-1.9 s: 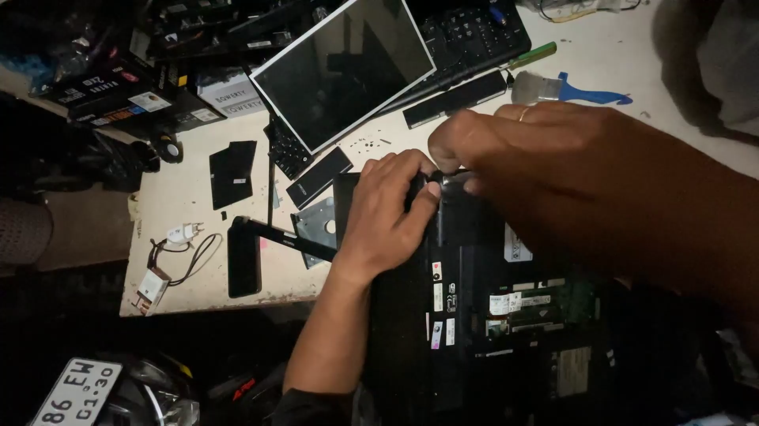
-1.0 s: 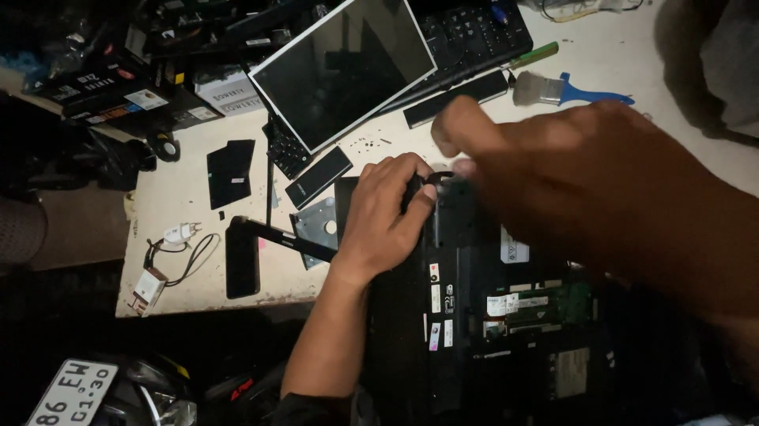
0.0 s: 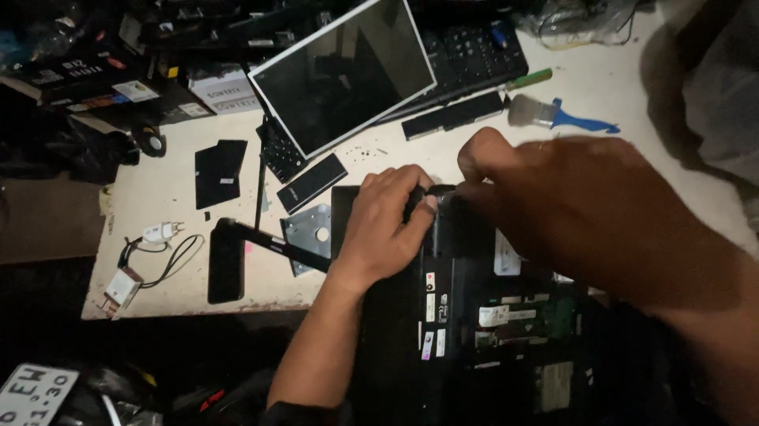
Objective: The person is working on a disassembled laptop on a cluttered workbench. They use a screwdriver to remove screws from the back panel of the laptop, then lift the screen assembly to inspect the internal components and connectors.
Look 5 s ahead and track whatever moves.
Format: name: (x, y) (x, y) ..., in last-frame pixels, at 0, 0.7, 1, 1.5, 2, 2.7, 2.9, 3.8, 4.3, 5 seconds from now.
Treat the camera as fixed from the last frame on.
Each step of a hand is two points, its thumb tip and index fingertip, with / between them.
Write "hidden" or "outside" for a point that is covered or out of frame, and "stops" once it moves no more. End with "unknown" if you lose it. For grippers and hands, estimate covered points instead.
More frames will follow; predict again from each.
black disassembled laptop: (489, 308) (487, 302) (483, 299) (477, 292) (461, 273) (490, 308) (408, 304) (527, 188) (497, 189) (443, 198)
slim silver screwdriver: (449, 189) (473, 191) (473, 191) (512, 195) (654, 210) (636, 228) (629, 237) stops
left hand: (430, 201)/(427, 200) (434, 200)/(430, 197) (439, 197)/(433, 197) (436, 190)/(427, 191) (384, 173)/(382, 205) (333, 311)/(364, 307) (323, 332)/(366, 289) (375, 162)/(386, 129) (383, 134)/(400, 118) (366, 163)/(339, 144)
right hand: (475, 200)/(502, 187) (479, 213)/(486, 177) (505, 201)/(523, 189) (567, 208)/(594, 193) (685, 231)/(706, 233) (608, 253)/(606, 241) (577, 240)/(552, 224) (680, 268)/(701, 228) (623, 269)/(644, 240) (516, 247)/(561, 222)

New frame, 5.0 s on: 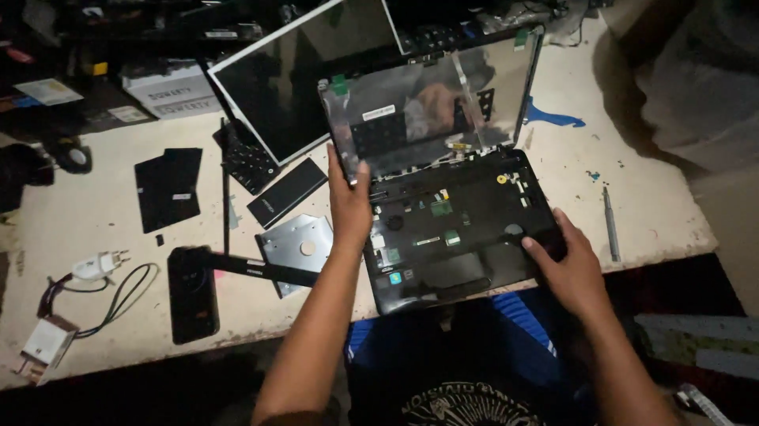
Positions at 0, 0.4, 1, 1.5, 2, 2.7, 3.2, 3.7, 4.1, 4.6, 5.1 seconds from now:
black disassembled laptop: (445, 195) (448, 191) (456, 192) (458, 183) (457, 181) (455, 184) (455, 181) (452, 174) stops
left hand: (363, 165)/(327, 145) (437, 229)/(406, 186) (418, 219)/(407, 189) (417, 314)/(360, 255) (418, 310)/(346, 255) (420, 306)/(367, 252) (424, 310)/(369, 257) (415, 298)/(369, 250) (412, 300)/(368, 247) (408, 301)/(363, 245) (401, 305)/(365, 246)
right hand: (521, 239)/(554, 210) (529, 231)/(556, 210) (548, 236)/(557, 202) (579, 264)/(558, 200) (563, 259)/(563, 192) (565, 255)/(552, 207) (427, 208)/(418, 183) (386, 192)/(394, 179) (372, 211)/(376, 172) (353, 213)/(370, 178) (356, 208)/(362, 175)

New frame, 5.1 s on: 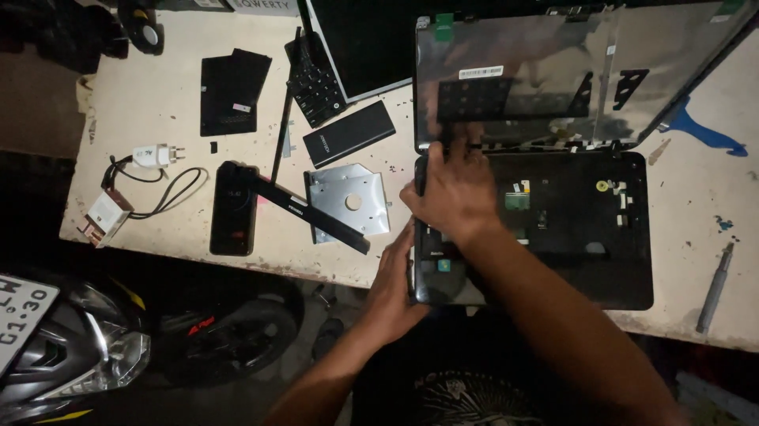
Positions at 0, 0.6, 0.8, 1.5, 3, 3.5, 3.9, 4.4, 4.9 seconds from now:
black disassembled laptop: (534, 178) (534, 173) (533, 175) (539, 177) (542, 180) (547, 176) (550, 172) (540, 174) (539, 178)
left hand: (429, 298)/(411, 227) (442, 302)/(411, 222) (443, 303)/(411, 221) (452, 300)/(415, 224) (539, 190)/(514, 151) (559, 176)/(532, 150) (556, 165)/(530, 150) (514, 164)/(517, 156) (439, 164)/(429, 135)
right hand: (414, 181)/(433, 146) (477, 168)/(496, 147) (473, 171)/(496, 148) (639, 198)/(633, 199) (655, 276)/(663, 274) (649, 277)/(664, 272) (649, 275)/(664, 270) (657, 278)/(661, 271) (650, 282)/(660, 262)

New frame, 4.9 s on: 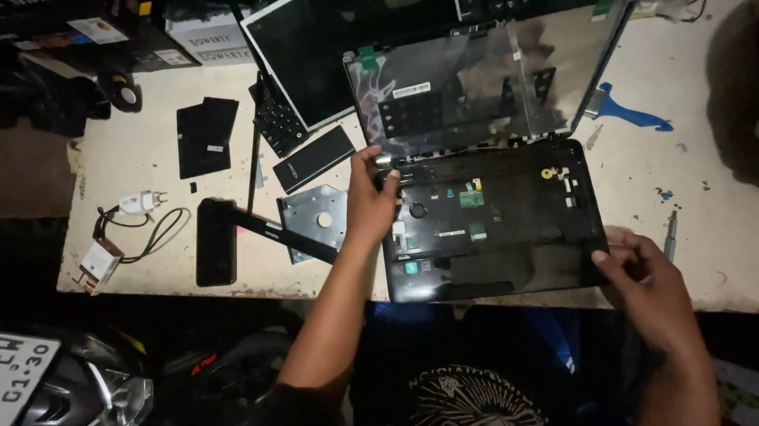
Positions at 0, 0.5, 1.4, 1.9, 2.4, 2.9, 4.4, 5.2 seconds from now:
black disassembled laptop: (484, 175) (479, 190) (528, 231) (537, 270) (536, 283) (526, 272) (527, 192) (530, 183)
left hand: (393, 175)/(381, 151) (356, 177)/(365, 141) (411, 272)/(394, 234) (433, 321)/(420, 260) (440, 341)/(437, 286) (423, 315)/(427, 276) (435, 249)/(434, 225) (422, 212)/(423, 191)
right hand: (599, 257)/(609, 238) (586, 307)/(585, 255) (753, 289)/outside unknown

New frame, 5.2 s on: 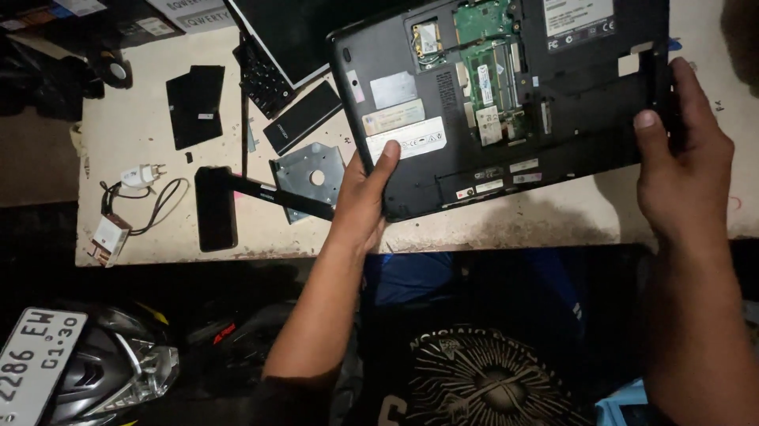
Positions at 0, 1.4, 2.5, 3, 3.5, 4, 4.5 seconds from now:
black disassembled laptop: (504, 106) (501, 96) (496, 99) (491, 91) (493, 82) (503, 85) (506, 82)
left hand: (392, 146)/(398, 130) (349, 136)/(325, 95) (322, 138)/(326, 100) (298, 122)/(321, 83) (285, 112)/(318, 73) (290, 117)/(315, 69) (296, 115)/(320, 65)
right hand: (645, 114)/(680, 64) (607, 169)/(676, 94) (615, 189)/(669, 119) (647, 189)/(694, 102) (657, 176)/(699, 91) (662, 176)/(703, 113) (661, 177)/(672, 247)

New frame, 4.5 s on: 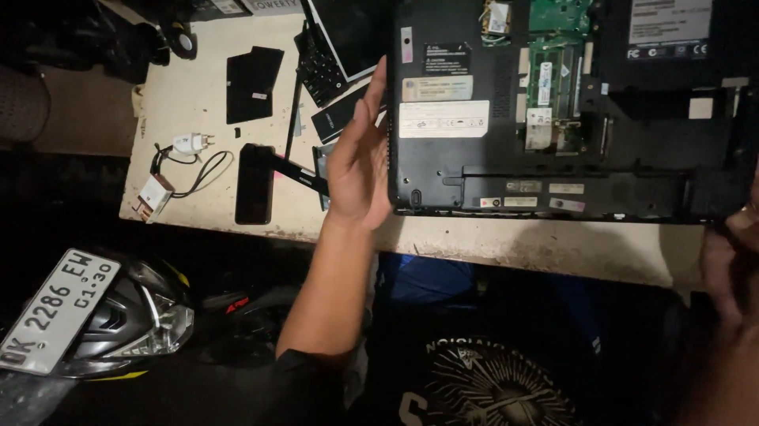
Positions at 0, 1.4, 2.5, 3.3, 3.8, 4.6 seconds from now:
black disassembled laptop: (569, 101) (559, 127) (579, 119) (570, 113) (563, 113) (569, 119)
left hand: (361, 105)/(389, 60) (406, 147)/(393, 98) (414, 169)/(407, 88) (427, 177)/(394, 81) (418, 173)/(388, 81) (419, 182)/(391, 81)
right hand: (714, 221)/(712, 295) (668, 246)/(717, 155) (691, 240)/(740, 163) (710, 231)/(723, 211) (707, 235)/(710, 208) (709, 239)/(713, 285)

